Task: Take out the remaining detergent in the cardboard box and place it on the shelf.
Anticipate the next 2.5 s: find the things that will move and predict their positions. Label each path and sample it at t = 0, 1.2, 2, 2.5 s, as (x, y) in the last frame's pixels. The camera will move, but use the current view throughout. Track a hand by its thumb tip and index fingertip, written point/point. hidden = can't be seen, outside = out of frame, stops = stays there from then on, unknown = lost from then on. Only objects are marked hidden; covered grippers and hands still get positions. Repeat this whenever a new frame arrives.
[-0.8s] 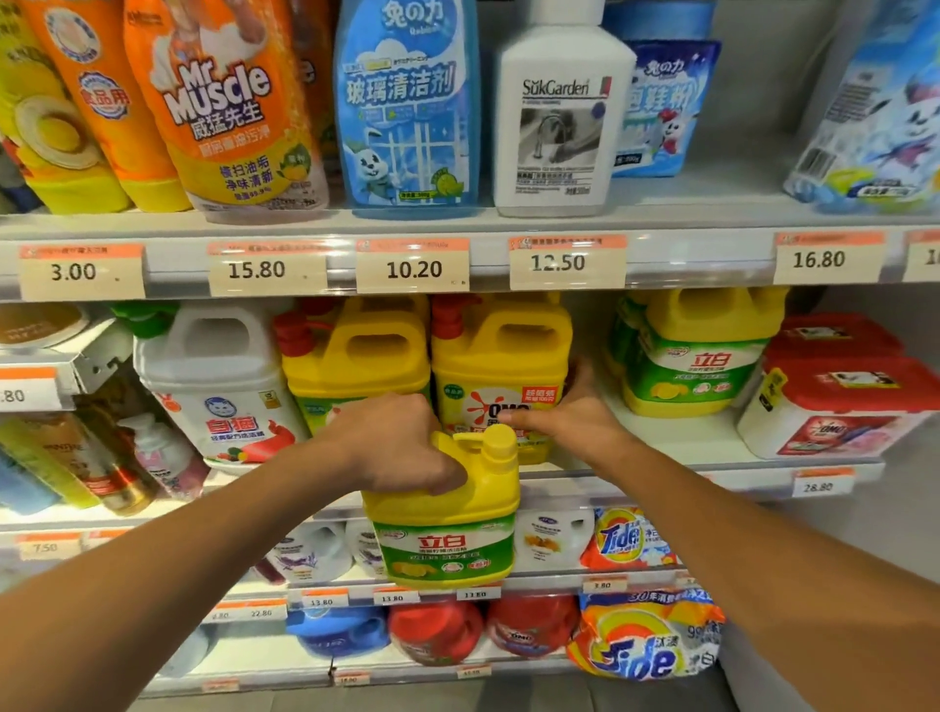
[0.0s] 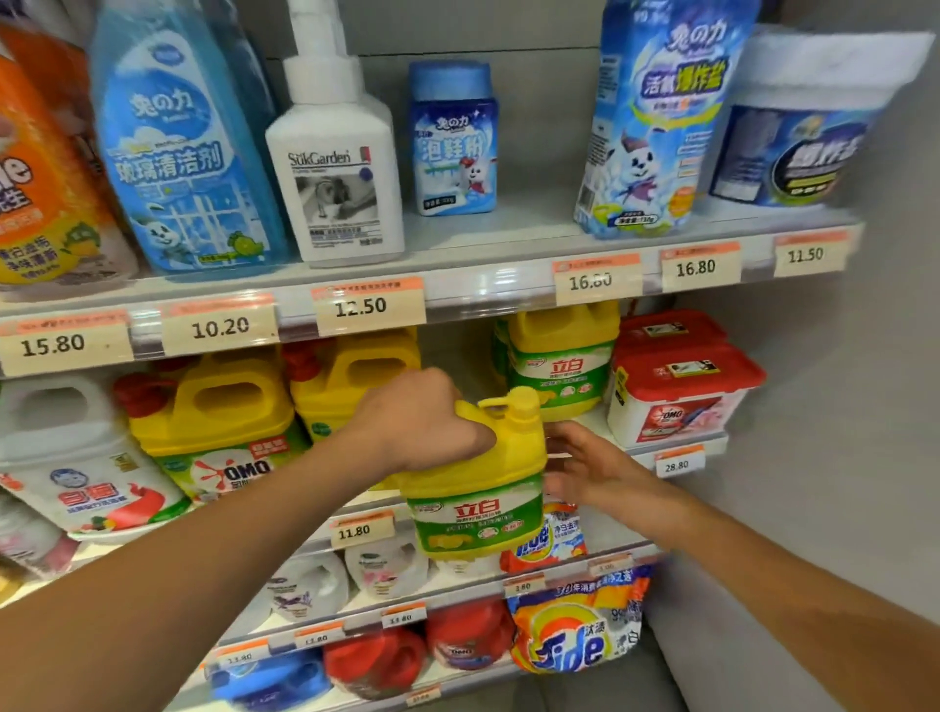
yellow detergent jug with green label: (473, 484) (577, 383) stops
left hand: (484, 437)/(442, 443) (575, 334)/(570, 312) (574, 374)/(520, 378) (567, 394)/(517, 381)
right hand: (534, 478)/(525, 436) (593, 397)/(623, 345) (597, 396)/(633, 345) (606, 401)/(650, 359)

